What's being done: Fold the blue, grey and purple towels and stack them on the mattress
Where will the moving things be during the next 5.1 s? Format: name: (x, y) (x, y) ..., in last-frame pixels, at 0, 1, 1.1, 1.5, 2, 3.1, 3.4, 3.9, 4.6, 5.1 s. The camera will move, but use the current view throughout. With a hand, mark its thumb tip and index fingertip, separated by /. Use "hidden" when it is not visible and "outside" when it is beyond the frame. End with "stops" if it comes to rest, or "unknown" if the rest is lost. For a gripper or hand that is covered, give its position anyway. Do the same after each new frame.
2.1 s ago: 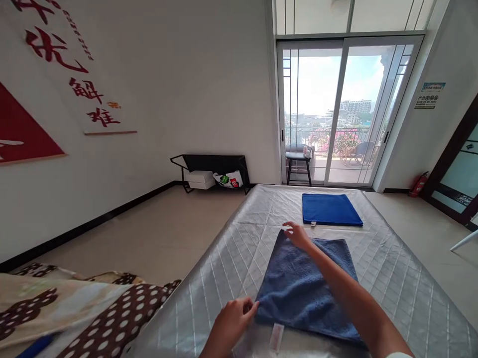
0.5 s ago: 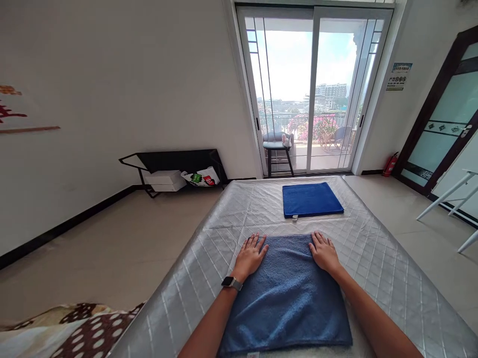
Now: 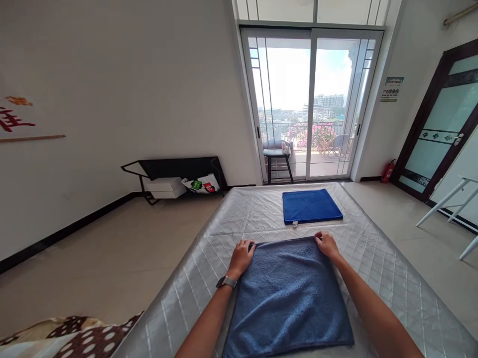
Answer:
left hand: (254, 244)/(255, 243) (300, 255)/(298, 243) (283, 252)/(280, 241) (262, 251)/(257, 240) (310, 255)/(308, 243) (312, 264)/(305, 249) (279, 272)/(273, 256) (256, 299)/(251, 277) (278, 330)/(279, 299) (239, 340)/(243, 310)
right hand: (317, 235)/(314, 235) (311, 245)/(309, 234) (311, 245)/(309, 234) (309, 246)/(308, 236) (308, 248)/(308, 235) (309, 248)/(312, 236) (309, 247)/(312, 236) (314, 274)/(314, 257) (317, 311)/(319, 285) (317, 312)/(320, 284)

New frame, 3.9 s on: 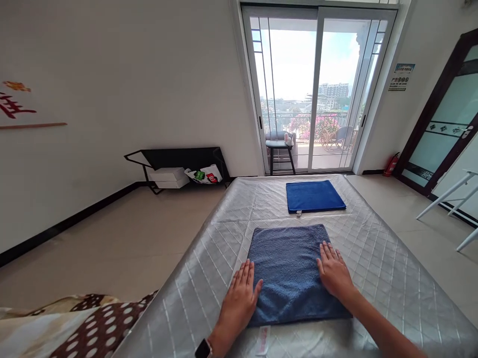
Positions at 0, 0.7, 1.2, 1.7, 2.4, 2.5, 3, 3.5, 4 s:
left hand: (262, 280)/(257, 260) (283, 306)/(284, 279) (248, 314)/(251, 288) (265, 312)/(264, 289) unknown
right hand: (317, 258)/(317, 244) (320, 291)/(321, 269) (320, 292)/(322, 268) (320, 293)/(321, 269) (316, 269)/(316, 253) (312, 267)/(315, 250) (309, 270)/(314, 252) (309, 265)/(316, 248) (312, 246)/(313, 234)

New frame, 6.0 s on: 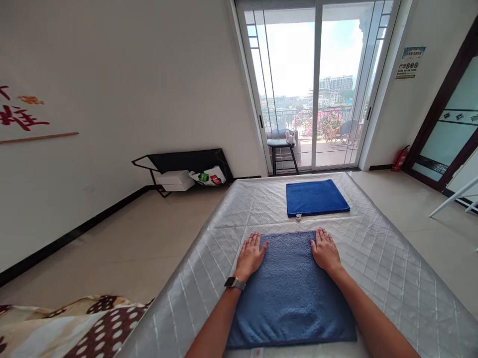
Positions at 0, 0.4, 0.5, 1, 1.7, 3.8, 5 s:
grey-blue towel: (291, 284) (289, 284) (289, 282) (290, 279) (290, 280) (288, 283) outside
left hand: (268, 243)/(262, 233) (260, 244)/(253, 235) (263, 244)/(256, 235) (294, 268)/(291, 250) (294, 305)/(293, 279) unknown
right hand: (312, 240)/(316, 229) (312, 240)/(316, 228) (312, 239)/(317, 228) (312, 239)/(316, 228) (320, 288)/(321, 266) (346, 333)/(339, 339) (459, 329)/(431, 309)

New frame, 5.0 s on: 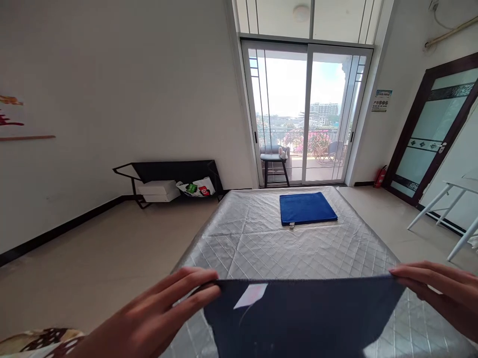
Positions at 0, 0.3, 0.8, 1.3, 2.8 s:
grey-blue towel: (300, 326) (308, 260) (309, 181) (307, 204) (297, 227)
bright blue folded towel: (306, 208) (306, 208) (306, 208) (306, 208) (298, 244)
left hand: (188, 294)/(227, 285) (261, 209)/(265, 214) (282, 191)/(283, 186) (284, 222)/(286, 223) (260, 232)/(265, 238)
right hand: (404, 283)/(387, 270) (351, 206)/(344, 214) (339, 182)/(335, 176) (336, 220)/(330, 216) (324, 240)/(330, 242)

